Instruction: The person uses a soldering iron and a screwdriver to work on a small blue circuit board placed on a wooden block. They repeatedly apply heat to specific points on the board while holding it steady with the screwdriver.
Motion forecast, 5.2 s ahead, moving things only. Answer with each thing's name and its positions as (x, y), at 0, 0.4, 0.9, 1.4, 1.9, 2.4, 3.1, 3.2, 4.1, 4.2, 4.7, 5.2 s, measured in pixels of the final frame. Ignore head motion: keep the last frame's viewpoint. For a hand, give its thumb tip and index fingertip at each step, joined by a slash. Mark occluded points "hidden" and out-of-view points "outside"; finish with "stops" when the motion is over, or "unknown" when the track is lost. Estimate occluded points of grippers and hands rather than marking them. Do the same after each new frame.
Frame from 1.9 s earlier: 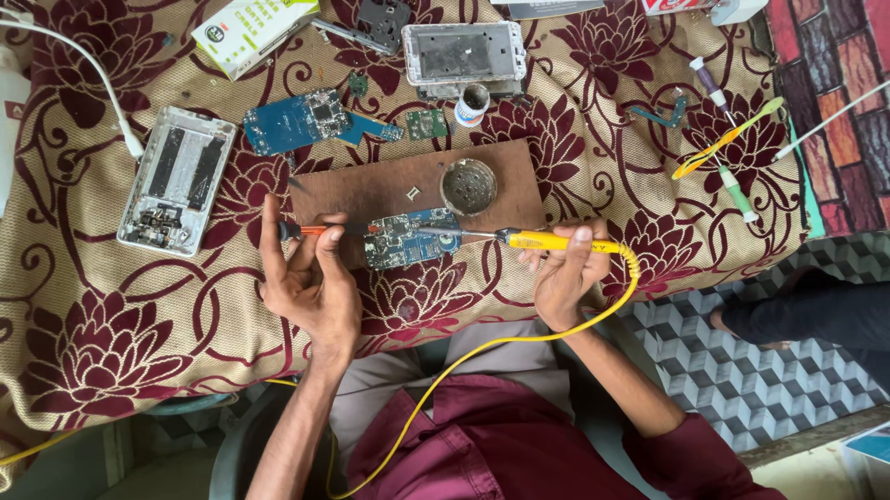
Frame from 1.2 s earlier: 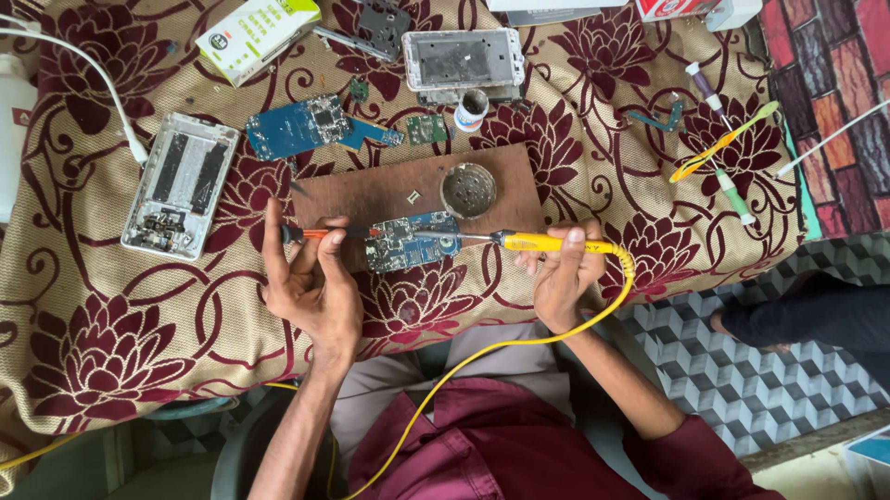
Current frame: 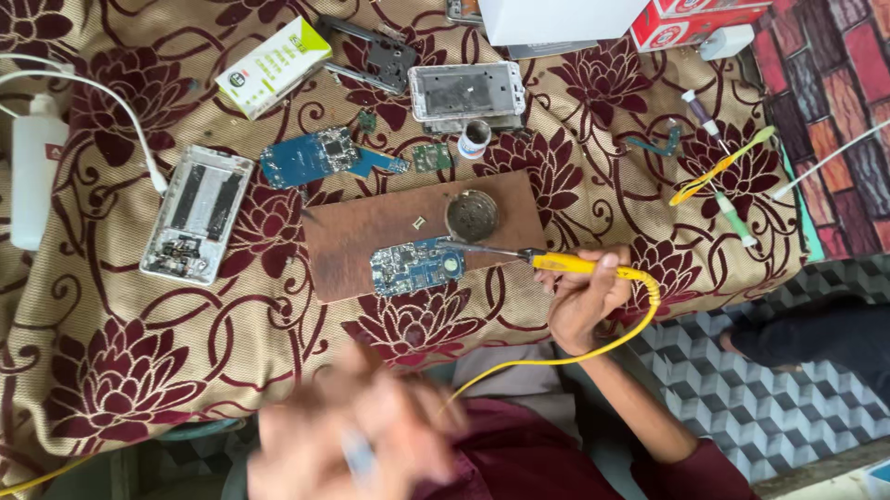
yellow soldering iron: (559, 262) (563, 244) (582, 243) (564, 244) (559, 241) (558, 240) (527, 261) (526, 261) (527, 266) (525, 266) (525, 263) (538, 257)
orange screwdriver with gray cap: (362, 447) (353, 371) (345, 307) (339, 258) (321, 264) (312, 269) (313, 276) stops
left hand: (339, 339)/(249, 317) (397, 395)/(349, 371) (397, 426)/(383, 411) (351, 257)/(328, 244) (332, 257)/(308, 246) (327, 262)/(297, 246) (328, 266)/(282, 239) (327, 266)/(281, 239) (329, 268)/(278, 242) (330, 268)/(280, 242) (327, 264)/(280, 239) (321, 267)/(294, 258)
right hand: (613, 257)/(586, 251) (617, 243)/(592, 238) (634, 242)/(611, 243) (611, 246)/(596, 245) (598, 242)/(588, 243) (601, 244)/(594, 246) (571, 259)/(550, 257) (570, 258)/(551, 257) (569, 266)/(551, 263) (568, 265)/(551, 262) (569, 259)/(553, 259) (590, 258)/(567, 252)

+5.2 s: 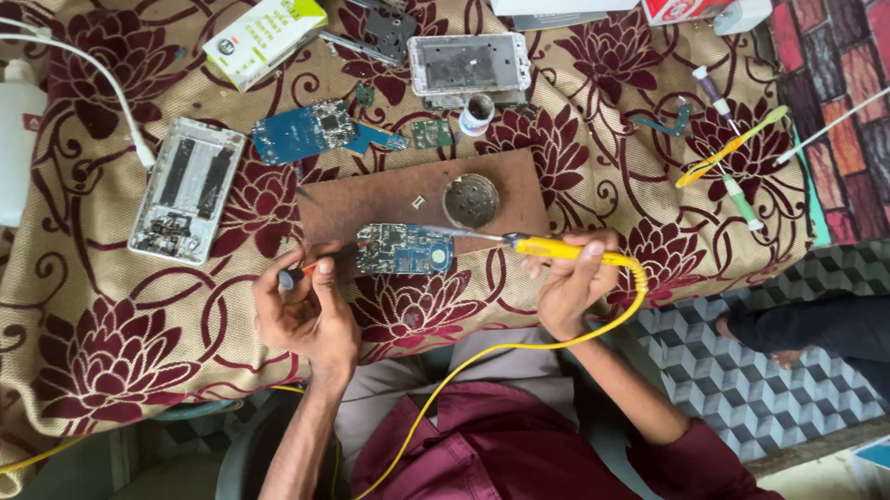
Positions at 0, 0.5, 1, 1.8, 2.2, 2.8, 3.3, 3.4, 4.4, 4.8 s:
yellow soldering iron: (544, 247) (534, 250) (525, 251) (530, 248) (528, 249) (526, 247) (529, 252) (531, 254) (519, 255) (521, 257)
orange screwdriver with gray cap: (309, 269) (315, 271) (311, 268) (317, 273) (329, 267) (337, 270) (328, 277) (328, 273) (315, 264) (309, 260)
left hand: (321, 258)/(293, 249) (331, 260)/(286, 238) (324, 260)/(274, 233) (322, 272)/(304, 259) (333, 268)/(321, 266) (339, 266)/(325, 267) (338, 279)/(320, 275) (337, 276)/(321, 271) (322, 263)/(310, 258) (316, 257)/(302, 254)
right hand: (597, 248)/(573, 242) (580, 252)/(560, 246) (568, 253)/(548, 248) (574, 245)/(554, 242) (570, 246)/(551, 243) (565, 250)/(550, 246) (574, 250)/(553, 249) (581, 251)/(559, 247) (555, 255)/(545, 254) (556, 257)/(547, 256)

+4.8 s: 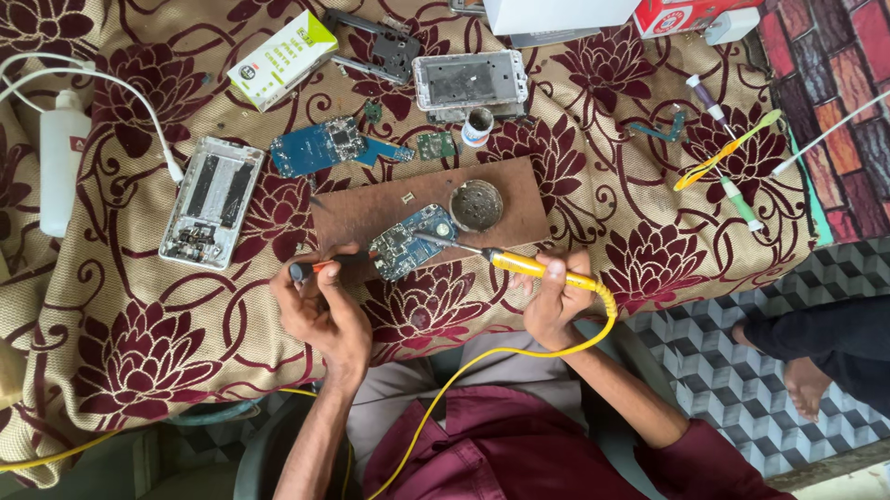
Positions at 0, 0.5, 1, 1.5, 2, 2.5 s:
yellow soldering iron: (520, 264) (522, 264) (536, 251) (521, 257) stops
right hand: (553, 264)/(546, 263) (555, 264)/(545, 265) (581, 254)/(559, 250) (561, 256)/(546, 257) (565, 251)/(547, 250) (565, 251)/(546, 249)

